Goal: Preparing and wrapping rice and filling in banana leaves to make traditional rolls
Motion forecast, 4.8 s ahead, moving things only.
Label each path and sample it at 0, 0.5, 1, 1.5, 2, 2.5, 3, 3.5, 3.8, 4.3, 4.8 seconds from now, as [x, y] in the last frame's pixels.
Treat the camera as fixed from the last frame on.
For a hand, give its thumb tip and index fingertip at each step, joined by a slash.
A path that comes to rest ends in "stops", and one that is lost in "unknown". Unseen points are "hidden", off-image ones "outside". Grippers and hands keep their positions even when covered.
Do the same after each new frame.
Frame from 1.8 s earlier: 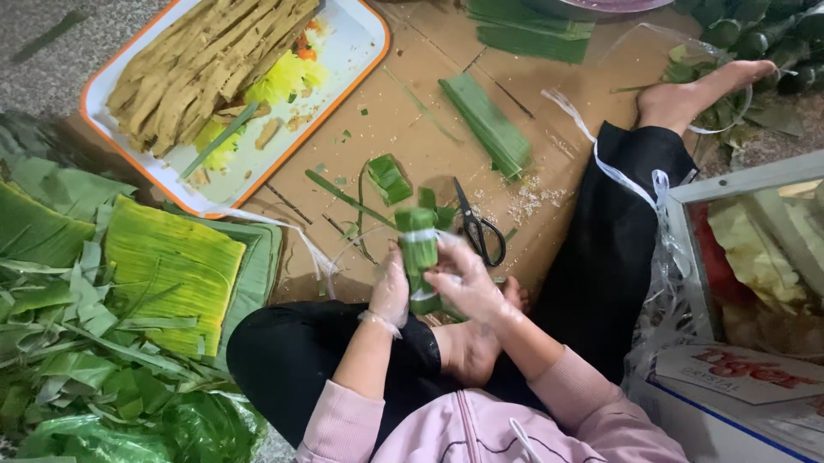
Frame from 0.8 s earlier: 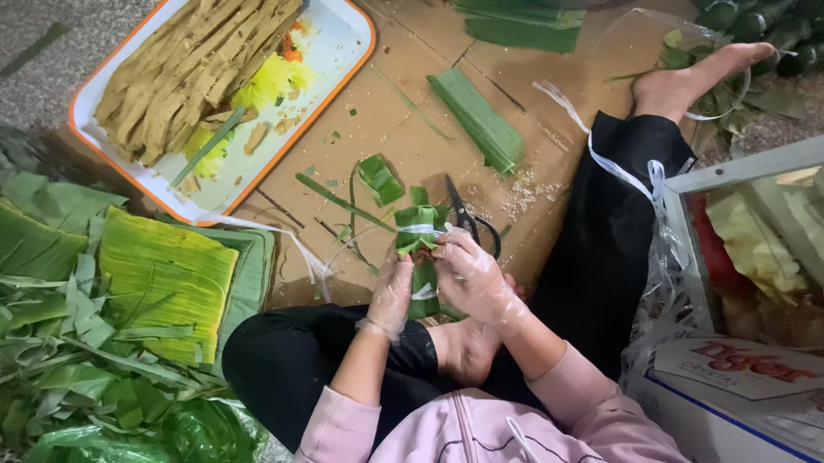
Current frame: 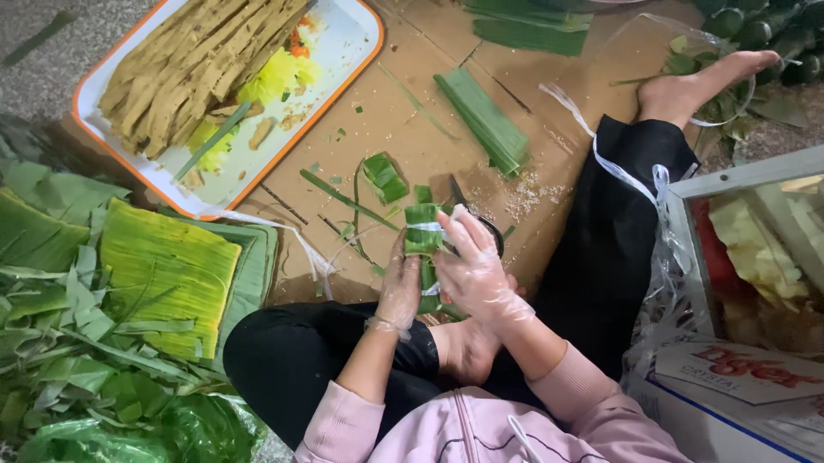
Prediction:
tied banana leaf roll: [425, 251] [422, 245] [422, 245] [421, 239] [416, 236] [383, 228] [417, 263] [432, 260] [427, 264] [430, 269] [432, 287]
reddish-brown string: hidden hidden hidden hidden hidden [462, 442] [454, 391] stops
left hand: [415, 248]/[405, 224] [460, 279]/[411, 226] [448, 287]/[412, 226] [425, 274]/[397, 226] [422, 271]/[382, 228] [409, 266]/[387, 229] [451, 318]/[428, 254] [427, 298]/[408, 240] [422, 297]/[409, 243] [396, 281]/[407, 248] [407, 296]/[428, 268]
right hand: [434, 254]/[439, 259] [436, 256]/[443, 257] [436, 247]/[438, 247] [441, 276]/[442, 274] [446, 288]/[443, 290] [535, 416]/[516, 400] [436, 288]/[422, 270] [445, 288]/[456, 255] [433, 310]/[446, 256] [438, 282]/[434, 264] [440, 303]/[418, 286]

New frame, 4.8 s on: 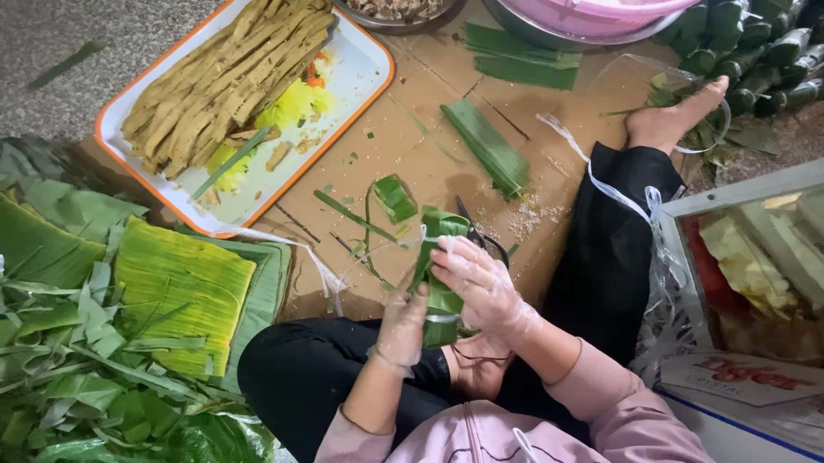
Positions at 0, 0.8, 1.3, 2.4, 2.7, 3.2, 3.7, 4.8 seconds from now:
tied banana leaf roll: [439, 275] [443, 291] [446, 295] [454, 314] [451, 307] [440, 273] [419, 272] [711, 47]
left hand: [413, 287]/[432, 263] [432, 309]/[435, 273] [433, 311]/[432, 270] [437, 322]/[447, 293] [434, 315]/[440, 285] [462, 308]/[433, 258] [384, 272]/[429, 255] [411, 266]/[391, 251]
right hand: [450, 283]/[428, 269] [455, 312]/[443, 285] [445, 317]/[437, 285] [470, 321]/[451, 306] [465, 333]/[450, 307] [458, 294]/[441, 281] [440, 333]/[457, 266] [695, 67]/[770, 58]

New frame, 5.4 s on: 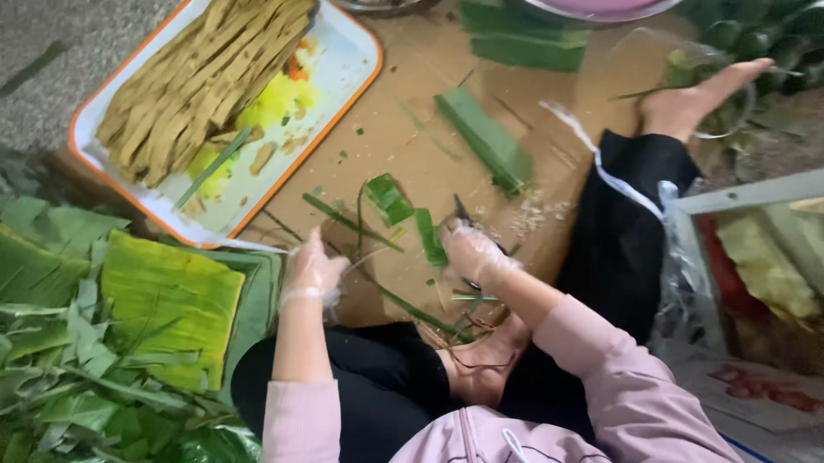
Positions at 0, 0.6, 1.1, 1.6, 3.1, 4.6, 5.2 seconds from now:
bunch of banana leaf scraps: [389, 201] [389, 201] [377, 198] [357, 200] [452, 327] hidden hidden
reddish-brown string: [471, 360] [471, 360] [471, 360] [471, 360] [471, 360] [474, 344] [539, 209]
left hand: [345, 262]/[316, 235] [339, 253]/[333, 255] [360, 242]/[343, 226] [371, 214]/[376, 217] [434, 309]/[435, 300] [147, 413]/[112, 402] [375, 320]/[375, 321]
right hand: [448, 250]/[450, 234] [440, 137]/[445, 137] [402, 237]/[394, 168] [371, 225]/[372, 219] [473, 302]/[470, 303] [470, 321]/[472, 317] [549, 193]/[533, 212]

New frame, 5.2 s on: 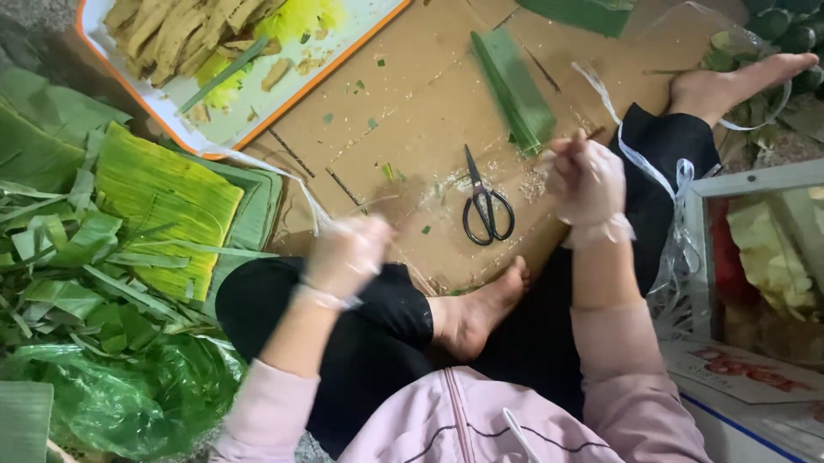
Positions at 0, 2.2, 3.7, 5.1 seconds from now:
reddish-brown string: [566, 144] [453, 155] stops
length of white plastic string: hidden [416, 254] [548, 276] [551, 271]
left hand: [385, 230]/[384, 234] [381, 198]/[378, 189] [424, 233]/[438, 221] [456, 244]/[456, 239]

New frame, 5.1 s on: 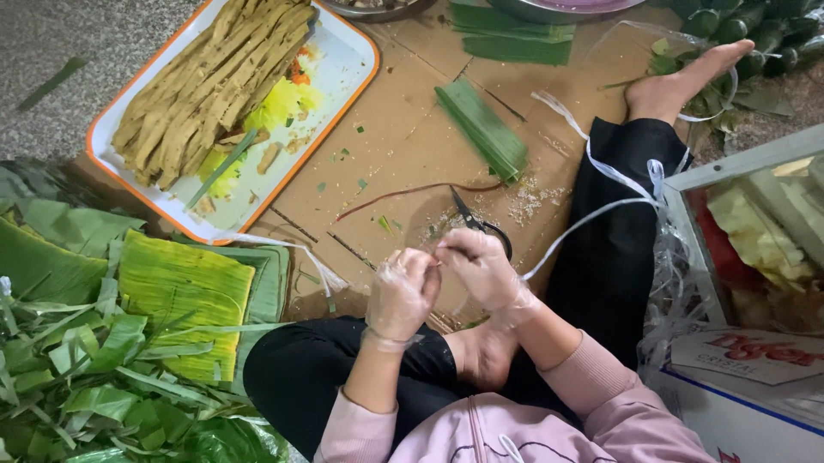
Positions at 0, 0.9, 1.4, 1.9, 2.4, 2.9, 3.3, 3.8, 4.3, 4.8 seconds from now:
length of white plastic string: [530, 273] [540, 277] [541, 282] [544, 278] [548, 277] [558, 263] [463, 264] [556, 306] [529, 307] [529, 307]
left hand: [436, 265]/[435, 261] [443, 276]/[442, 270] [445, 279]/[453, 268] [440, 282]/[447, 276] [427, 268]/[430, 277] [481, 304]/[475, 278] [333, 246]/[353, 283] [527, 332]/[532, 328] [510, 334]/[518, 289] [199, 288]/[179, 273]
right hand: [438, 252]/[441, 250] [442, 277]/[451, 283] [450, 265]/[453, 259] [449, 269]/[453, 274] [453, 282]/[464, 286] [495, 231]/[486, 236] [543, 265]/[540, 265] [579, 289]/[587, 298] [692, 238]/[749, 230] [344, 303]/[331, 288]

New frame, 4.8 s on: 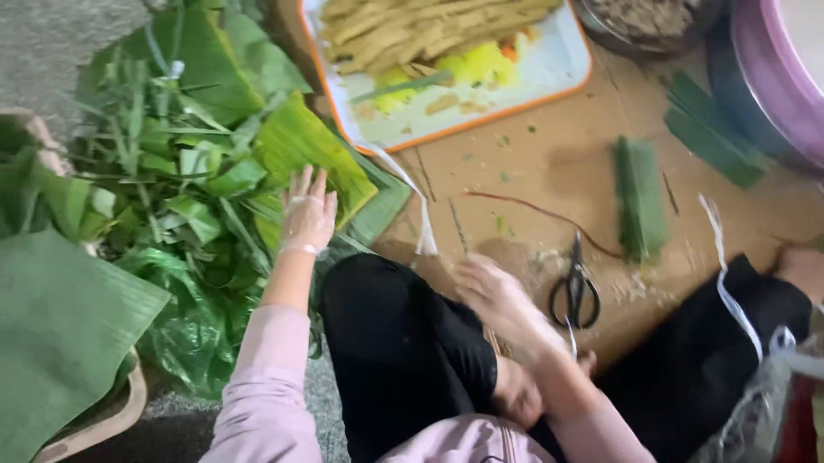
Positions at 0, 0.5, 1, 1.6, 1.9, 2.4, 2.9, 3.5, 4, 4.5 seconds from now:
stack of square banana leaf sheets: [313, 167] [313, 167] [301, 165] [272, 184] [237, 197] [558, 169] [569, 225] [568, 221] [559, 217] [565, 219]
left hand: [335, 193]/[325, 170] [316, 197]/[312, 173] [313, 196]/[310, 175] [248, 245]/[227, 229] [241, 296]/[211, 290] [481, 223]/[462, 227] [496, 199]/[483, 199] [474, 210]/[476, 216] [544, 245]/[554, 229] [555, 253]/[561, 232]
right hand: [461, 291]/[456, 270] [388, 188]/[389, 184] [319, 128]/[335, 142] [292, 184]/[295, 176] [335, 201]/[306, 191] [644, 207]/[657, 190] [605, 247]/[615, 240] [604, 244]/[615, 241] [653, 254]/[649, 244] outside

